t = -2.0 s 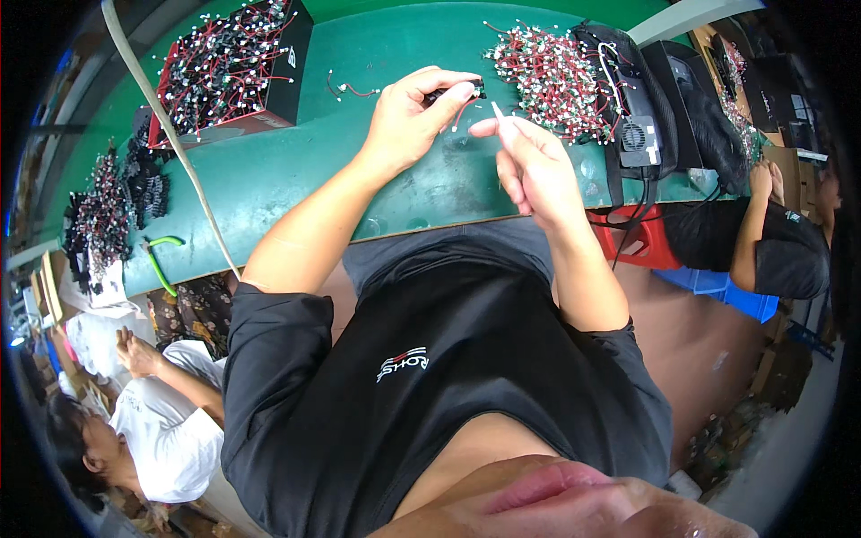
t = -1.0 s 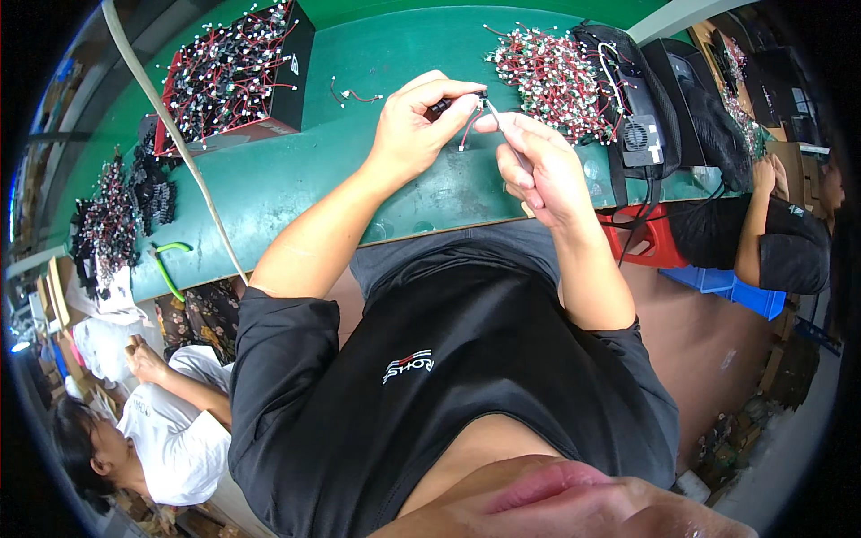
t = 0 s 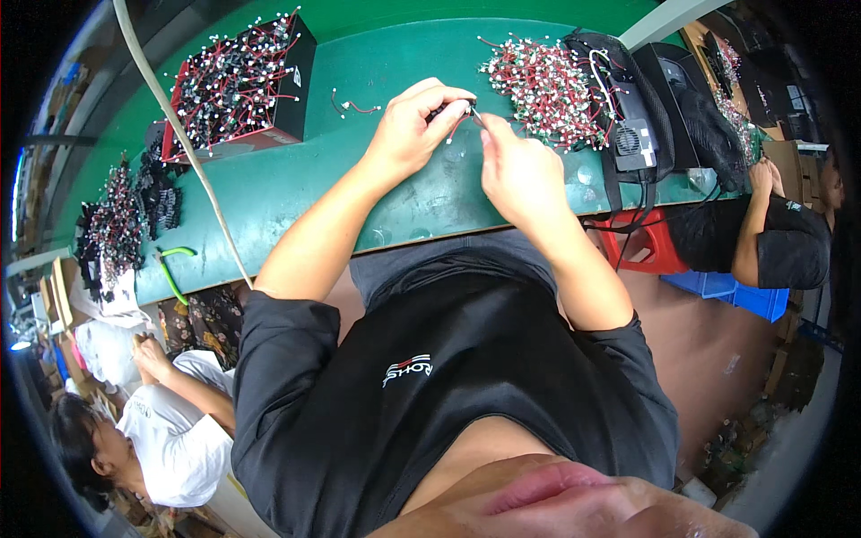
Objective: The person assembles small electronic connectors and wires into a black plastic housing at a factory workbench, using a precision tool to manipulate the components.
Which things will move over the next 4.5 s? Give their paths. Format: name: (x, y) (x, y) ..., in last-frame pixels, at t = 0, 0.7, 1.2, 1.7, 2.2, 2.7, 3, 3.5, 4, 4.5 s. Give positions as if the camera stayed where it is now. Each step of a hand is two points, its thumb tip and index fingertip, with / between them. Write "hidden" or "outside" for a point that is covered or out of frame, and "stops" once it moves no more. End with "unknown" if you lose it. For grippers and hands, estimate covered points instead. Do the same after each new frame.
metal tweezers: (479, 121) (467, 61) (555, 57) (550, 99) (539, 120) (533, 120) (533, 124) (526, 121) (533, 120) (516, 108)
small black plastic housing: hidden hidden (417, 44) (456, 88) (464, 87) (469, 91) (469, 96) (469, 98) (483, 91) (470, 87)
red wire with white connector: hidden hidden (492, 50) (501, 108) (498, 115) (494, 103) (494, 106) (490, 108) (494, 104) (468, 107)
left hand: (459, 108)/(467, 100) (244, 20)/(237, 13) (434, 49)/(445, 20) (471, 96)/(480, 74) (457, 87)/(474, 62) (468, 100)/(476, 69) (470, 109)/(476, 79) (471, 118)/(478, 87) (476, 111)/(485, 83) (462, 90)/(474, 78)
right hand: (493, 146)/(494, 121) (485, 60)/(483, 59) (519, 54)/(507, 46) (509, 102)/(507, 77) (496, 117)/(494, 95) (499, 107)/(498, 93) (496, 112)/(496, 100) (490, 110)/(493, 101) (499, 102)/(504, 95) (511, 116)/(488, 109)

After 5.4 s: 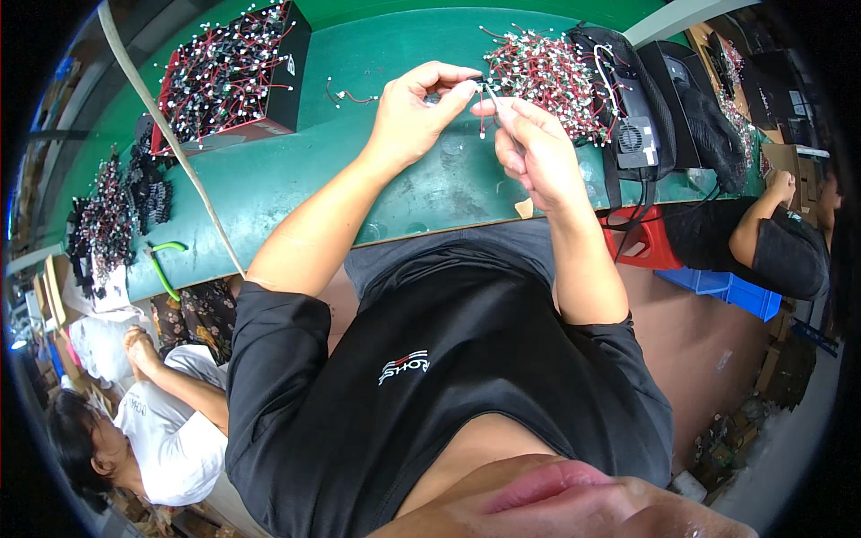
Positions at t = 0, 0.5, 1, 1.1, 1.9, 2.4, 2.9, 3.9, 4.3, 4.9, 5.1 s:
metal tweezers: (504, 122) (492, 102) (489, 95) (530, 108) (560, 122) (490, 74) (507, 72) (513, 110) (529, 92) (524, 90) (516, 90)
small black plastic housing: (476, 83) (478, 88) (460, 70) (441, 38) hidden hidden hidden hidden hidden hidden hidden
red wire with white connector: (482, 114) (486, 114) (461, 98) (441, 72) hidden hidden hidden hidden hidden hidden hidden
small black plastic housing: hidden hidden hidden hidden (399, 86) (407, 96) (427, 76) (438, 59) (462, 82) (454, 87) (445, 82)
left hand: (471, 88)/(475, 73) (472, 88)/(481, 78) (451, 75)/(462, 62) (426, 46)/(436, 28) (413, 60)/(432, 32) (409, 78)/(440, 66) (418, 61)/(434, 46) (425, 61)/(436, 38) (453, 87)/(466, 61) (454, 89)/(465, 76) (437, 72)/(454, 69)
right hand: (506, 107)/(476, 113) (495, 114)/(487, 102) (498, 106)/(489, 102) (538, 117)/(522, 114) (541, 128)/(544, 115) (484, 88)/(506, 77) (488, 87)/(499, 82) (479, 106)/(482, 92) (484, 94)/(476, 82) (495, 99)/(489, 105) (485, 100)/(480, 105)

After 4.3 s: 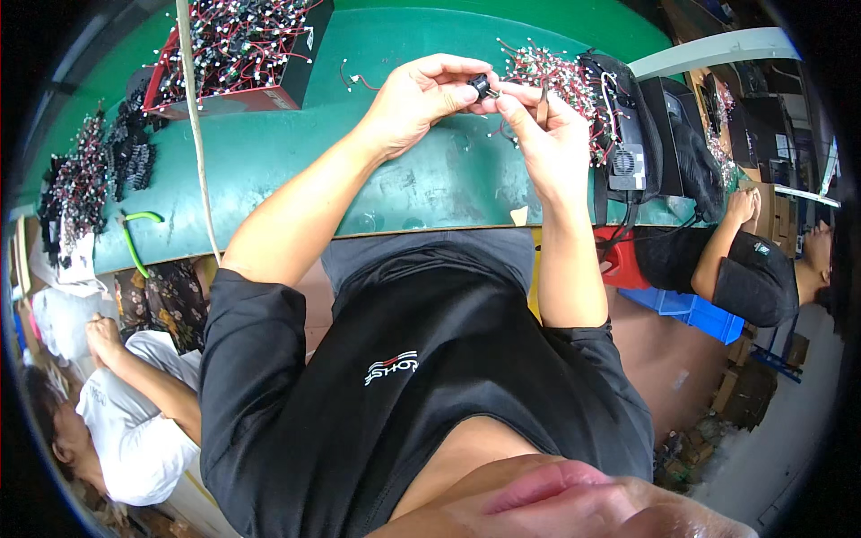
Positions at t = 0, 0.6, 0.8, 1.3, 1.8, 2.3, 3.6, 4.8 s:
metal tweezers: (543, 106) (539, 103) (531, 102) (532, 102) (527, 98) (522, 100) (519, 104) (507, 146)
small black plastic housing: (479, 86) (469, 89) (459, 83) (469, 86) (476, 93) (479, 105) (483, 96) (483, 95)
red wire with white connector: (503, 116) (502, 116) (497, 114) (498, 112) (497, 108) (495, 117) (489, 114) (473, 123)
left hand: (470, 89)/(486, 67) (470, 92)/(480, 81) (455, 72)/(470, 73) (459, 75)/(477, 70) (471, 106)/(482, 77) (473, 121)/(485, 95) (473, 105)/(483, 86) (474, 98)/(480, 89)
right hand: (502, 100)/(494, 88) (510, 107)/(502, 112) (500, 106)/(494, 110) (502, 103)/(498, 110) (498, 105)/(496, 114) (497, 115)/(493, 117) (494, 108)/(482, 110) (510, 125)/(477, 127)

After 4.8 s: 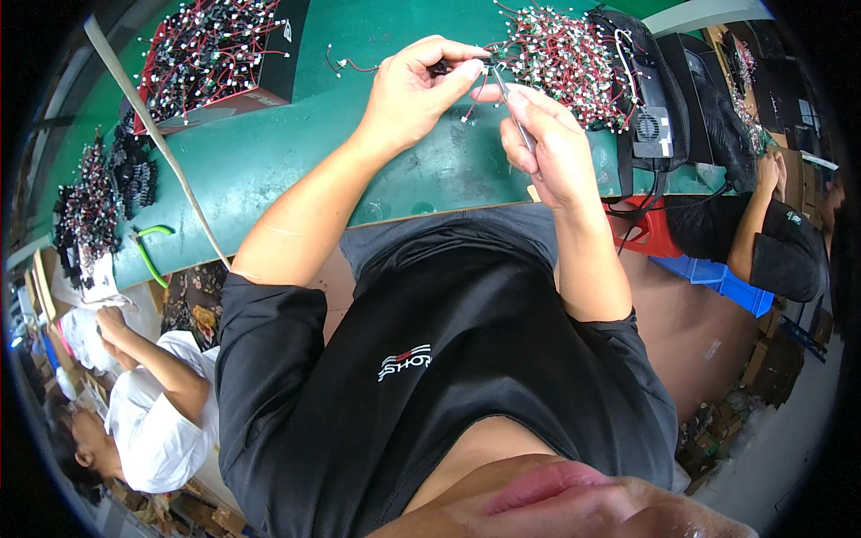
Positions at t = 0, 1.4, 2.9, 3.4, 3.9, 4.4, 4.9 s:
metal tweezers: (515, 117) (514, 44) (568, 90) (553, 98) (516, 105) (518, 110) (511, 94)
small black plastic housing: (484, 63) outside hidden hidden hidden hidden hidden
red wire with white connector: (476, 94) (353, 4) hidden hidden hidden hidden hidden
small black plastic housing: hidden hidden (459, 49) (486, 65) (491, 66) (492, 75) (492, 64)
left hand: (474, 68)/(481, 57) outside (465, 53)/(468, 34) (483, 73)/(493, 32) (486, 81)/(496, 23) (485, 85)/(497, 54) (483, 74)/(492, 47)
right hand: (515, 94)/(480, 99) (518, 63)/(525, 52) (525, 86)/(518, 65) (525, 84)/(526, 69) (524, 89)/(516, 77) (538, 90)/(522, 76) (525, 82)/(518, 69)

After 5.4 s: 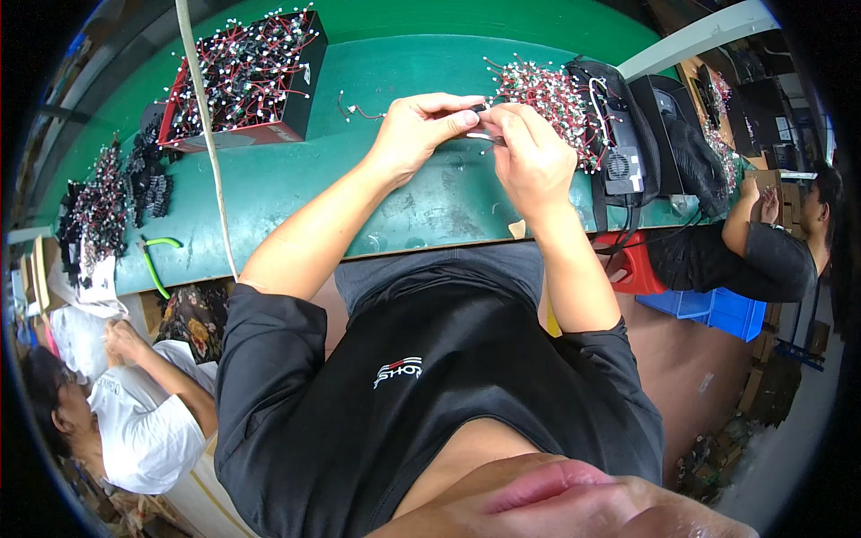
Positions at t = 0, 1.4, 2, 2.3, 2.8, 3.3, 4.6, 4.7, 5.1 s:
metal tweezers: (486, 136) (491, 139) (487, 133) (485, 126) (509, 124) (527, 169) hidden hidden hidden
small black plastic housing: (478, 110) (471, 109) (472, 112) (476, 114) (443, 54) hidden hidden hidden hidden
red wire with white connector: (486, 124) (475, 127) (479, 132) (482, 136) (443, 88) hidden hidden hidden hidden
left hand: (473, 120)/(481, 102) (463, 111)/(466, 105) (463, 113)/(474, 102) (467, 114)/(478, 107) (433, 64)/(443, 42) (184, 38)/(179, 36) (203, 157)/(184, 165) (195, 155)/(182, 164) (279, 168)/(338, 155)
right hand: (499, 126)/(493, 117) (496, 131)/(467, 132) (491, 132)/(467, 132) (487, 140)/(473, 129) (510, 138)/(501, 132) (523, 177)/(511, 169) (510, 155)/(500, 150) (509, 153)/(500, 147) (528, 161)/(519, 156)

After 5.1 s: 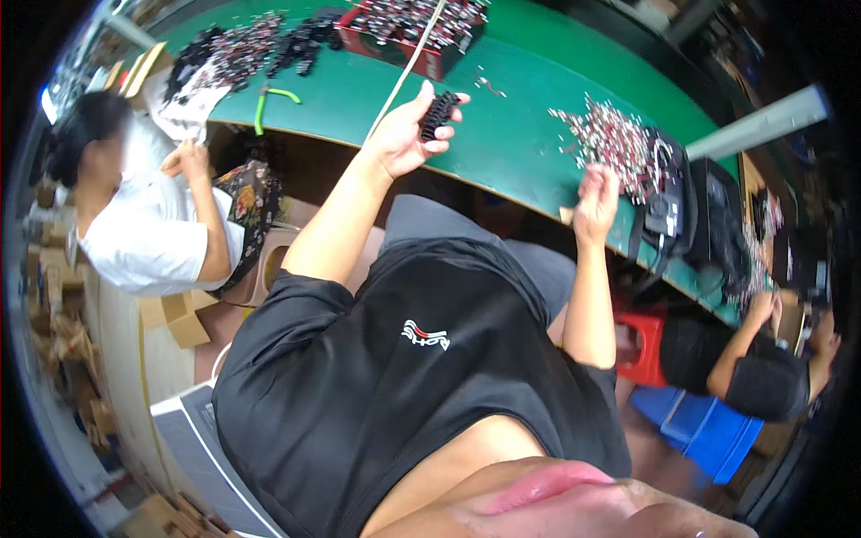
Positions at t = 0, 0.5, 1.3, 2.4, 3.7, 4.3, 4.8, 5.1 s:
metal tweezers: hidden (541, 197) (545, 201) (566, 165) hidden (553, 153) (553, 152) hidden
strip of black plastic housings: (437, 116) (516, 189) (528, 190) (531, 165) (539, 164) (529, 158) stops
left hand: (422, 82)/(464, 99) (515, 186)/(519, 190) (525, 183)/(525, 195) (526, 173)/(546, 148) (518, 148)/(529, 148) (516, 161)/(529, 141) (516, 167)/(525, 140) (511, 168)/(518, 143)
right hand: (592, 175)/(586, 169) (523, 209)/(526, 172) (523, 203)/(534, 175) (544, 170)/(535, 168) (527, 168)/(534, 145) (529, 163)/(526, 160) (532, 161)/(527, 161) (528, 168)/(538, 151)

